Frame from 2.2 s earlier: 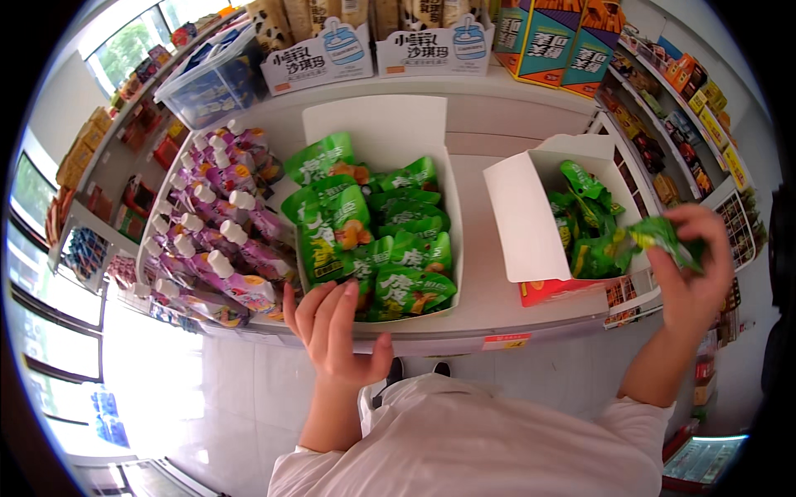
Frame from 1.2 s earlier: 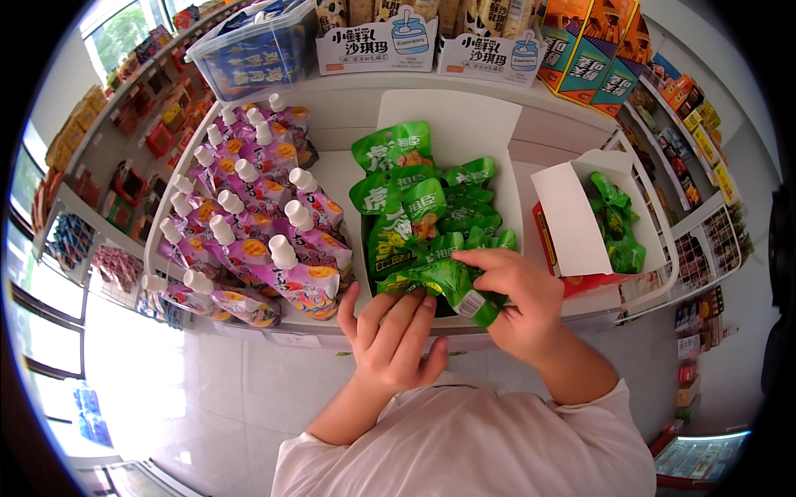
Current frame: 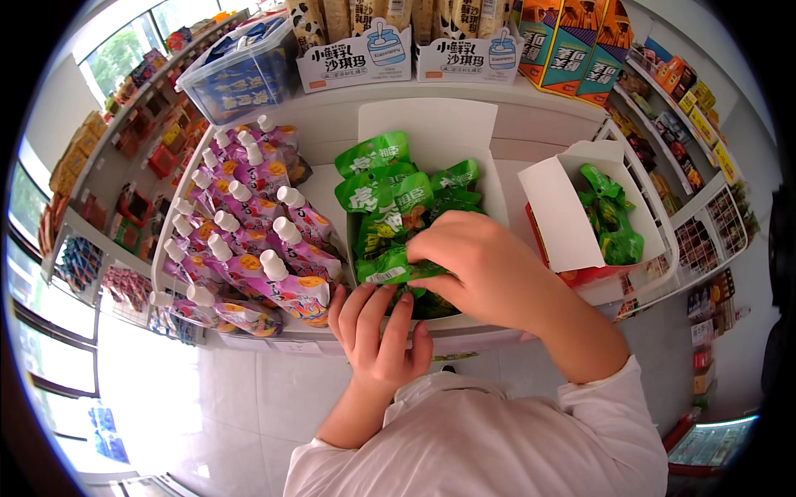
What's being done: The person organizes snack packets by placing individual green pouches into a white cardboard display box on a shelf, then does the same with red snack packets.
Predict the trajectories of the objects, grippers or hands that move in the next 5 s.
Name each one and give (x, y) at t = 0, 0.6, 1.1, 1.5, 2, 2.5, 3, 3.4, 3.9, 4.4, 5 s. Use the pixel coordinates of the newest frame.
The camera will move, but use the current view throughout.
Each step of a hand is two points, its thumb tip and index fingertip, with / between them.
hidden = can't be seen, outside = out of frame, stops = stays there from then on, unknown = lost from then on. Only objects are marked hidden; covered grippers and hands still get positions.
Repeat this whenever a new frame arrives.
green snack pouch: (398, 267) (399, 261) (393, 294) (398, 262) (419, 322) (401, 298) (420, 302) (414, 304) (402, 308) stops
left hand: (418, 319)/(405, 294) (421, 319)/(403, 290) (410, 322)/(391, 297) (407, 321)/(392, 296) (398, 340)/(376, 331) (403, 331)/(388, 315) (409, 330)/(393, 310) (408, 331)/(398, 310) (403, 333)/(382, 317) (410, 326)/(382, 297) (400, 330)/(371, 300)
right hand: (417, 284)/(420, 262) (425, 275)/(422, 251) (429, 307)/(410, 274) (436, 261)/(421, 240) (460, 324)/(442, 297) (433, 294)/(424, 281) (460, 300)/(455, 296) (450, 297)/(442, 290) (438, 319)/(433, 309) (438, 323)/(433, 305) (617, 197)/(604, 174)

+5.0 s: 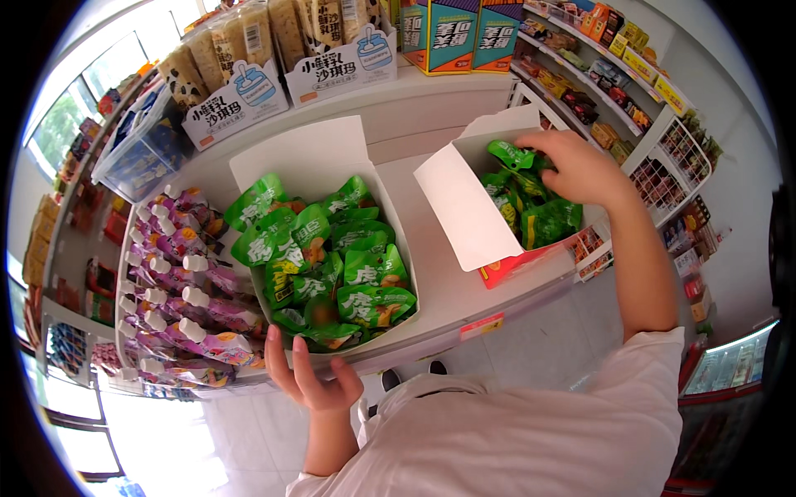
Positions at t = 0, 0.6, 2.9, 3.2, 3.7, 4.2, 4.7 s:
green snack pouch: (517, 159) (425, 275) (343, 167) (328, 166) (333, 176) (346, 177) (346, 177)
left hand: (333, 357)/(294, 336) (338, 371)/(291, 358) (350, 339)/(329, 314) (351, 348)/(334, 324) (344, 350)/(327, 326) (329, 346)/(311, 323) (327, 345)/(308, 322)
right hand: (543, 164)/(523, 144) (469, 266)/(454, 215) (367, 163)/(375, 144) (344, 159)/(364, 155) (344, 183)/(371, 142) (430, 217)/(433, 179) (519, 179)/(515, 154)

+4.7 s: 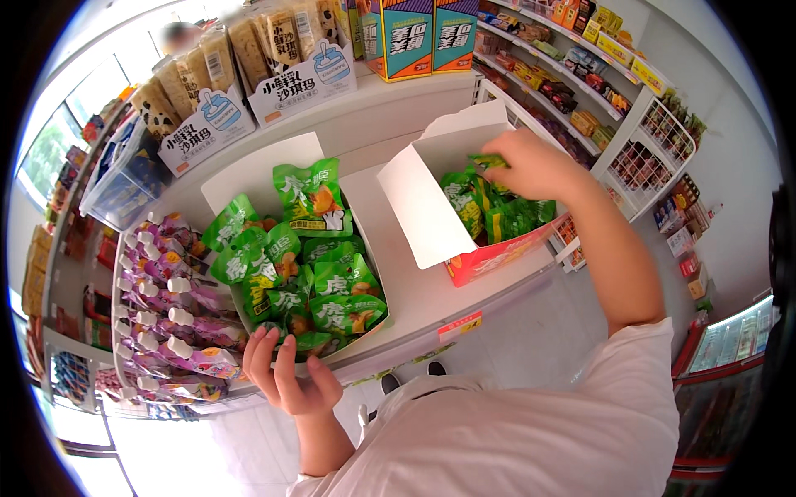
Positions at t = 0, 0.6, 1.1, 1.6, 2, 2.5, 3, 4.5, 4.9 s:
green snack pouch: (493, 170) (341, 319) (376, 329) (363, 226) (319, 218) (313, 221) (301, 228) (314, 221) (314, 221)
green snack pouch: hidden hidden hidden hidden hidden hidden hidden (385, 332) (398, 371)
left hand: (306, 357)/(285, 336) (371, 392)/(358, 311) (392, 349)/(384, 340) (332, 371)/(310, 348) (337, 366)/(329, 344) (339, 366)/(329, 346) (335, 361)/(327, 341) (388, 368)/(393, 325) (393, 382)/(389, 360)
right hand: (486, 176)/(480, 151) (372, 389)/(352, 360) (417, 372)/(391, 289) (375, 251)/(387, 201) (344, 227)/(315, 178) (347, 205)/(315, 155) (331, 224)/(313, 196) (435, 363)/(430, 363) (421, 391)/(404, 321)

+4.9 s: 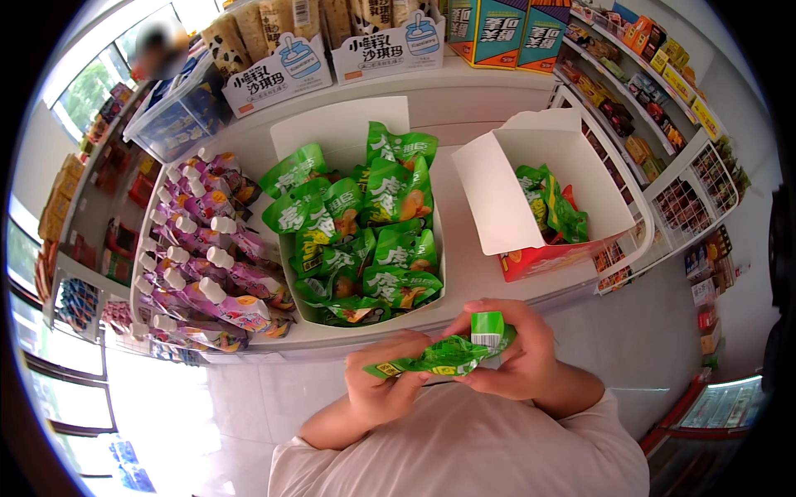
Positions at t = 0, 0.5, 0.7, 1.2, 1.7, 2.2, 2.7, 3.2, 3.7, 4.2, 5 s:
green snack pouch: (445, 353) (466, 214) (430, 196) (413, 213) (427, 208) stops
green snack pouch: hidden hidden hidden hidden (556, 200) (589, 192) (417, 319) (457, 362) (401, 282) (399, 275) (411, 278)
green snack pouch: hidden hidden hidden hidden hidden (538, 198) (538, 198) (538, 198) (538, 198) (538, 198) (518, 204)
left hand: (432, 363)/(433, 340) (406, 285)/(395, 261) (408, 261)/(399, 236) (386, 265)/(388, 248) (378, 347)/(379, 328) (411, 377)/(422, 352) (415, 374)/(419, 300) (410, 367)/(409, 341) (355, 309)/(345, 301) (364, 317)/(349, 293) (394, 341)/(378, 311)
right hand: (458, 378)/(463, 303) (460, 253)/(501, 154) (438, 213)/(471, 143) (422, 237)/(422, 214) (570, 196)/(566, 169) (605, 211)/(615, 191) (454, 362)/(446, 354) (469, 373)/(472, 310) (422, 307)/(412, 245) (415, 316)/(398, 264) (531, 217)/(527, 171)

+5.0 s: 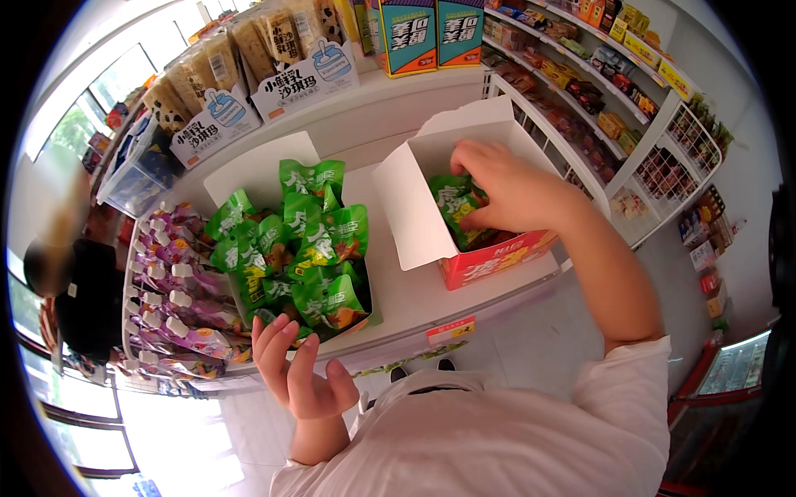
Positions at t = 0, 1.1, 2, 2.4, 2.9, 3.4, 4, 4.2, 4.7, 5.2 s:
green snack pouch: (458, 207) (315, 268) (350, 216) (236, 306) (265, 320) (248, 315) (259, 314) (255, 327) (251, 327) (260, 330)
green snack pouch: hidden (455, 202) (455, 202) (455, 202) (455, 202) (455, 202) (455, 202) (455, 202) (473, 135) (247, 214)
left hand: (331, 361)/(312, 335) (326, 323)/(309, 309) (277, 345)/(248, 318) (283, 350)/(279, 342) (287, 348)/(287, 347) (281, 338)/(278, 331) (278, 351)/(274, 328) (278, 352)/(272, 334) (281, 351)/(261, 332) (289, 358)/(269, 338)
right hand: (472, 219)/(460, 173) (329, 260)/(334, 251) (351, 206)/(352, 196) (245, 280)/(239, 270) (289, 317)/(275, 307) (287, 323)/(283, 317) (503, 183)/(502, 160) (491, 193)/(482, 175) (509, 119)/(508, 133) (270, 258)/(281, 254)

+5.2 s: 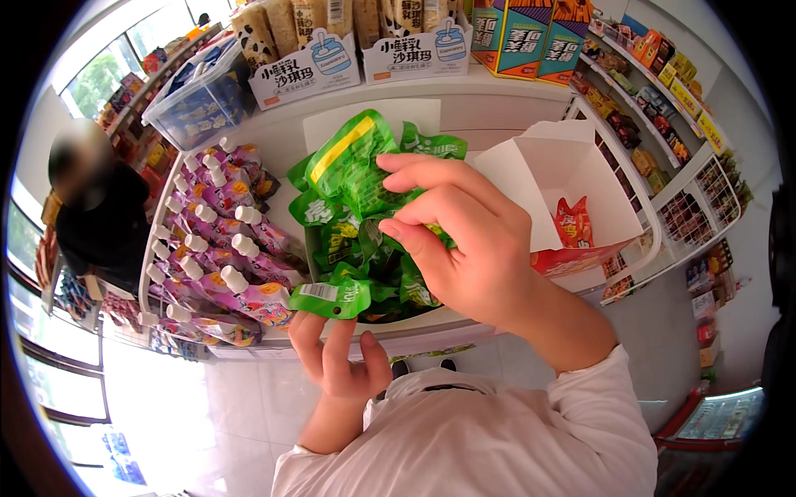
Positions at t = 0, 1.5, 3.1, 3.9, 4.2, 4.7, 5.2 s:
green snack pouch: (331, 297) hidden (350, 308) (345, 287) (345, 309) hidden hidden
green snack pouch: (354, 165) (376, 224) (361, 232) stops
left hand: (358, 332)/(347, 307) (361, 286)/(355, 249) (345, 330)/(330, 312) (358, 342)/(355, 325) (372, 339)/(344, 331) (506, 342)/(522, 333) (552, 257)/(522, 232)
right hand: (401, 214)/(417, 212) (386, 202)/(394, 196) (427, 306)/(461, 250) (378, 295)/(374, 281) (384, 316)/(382, 290) (663, 296)/(665, 284) (647, 262)/(648, 248)

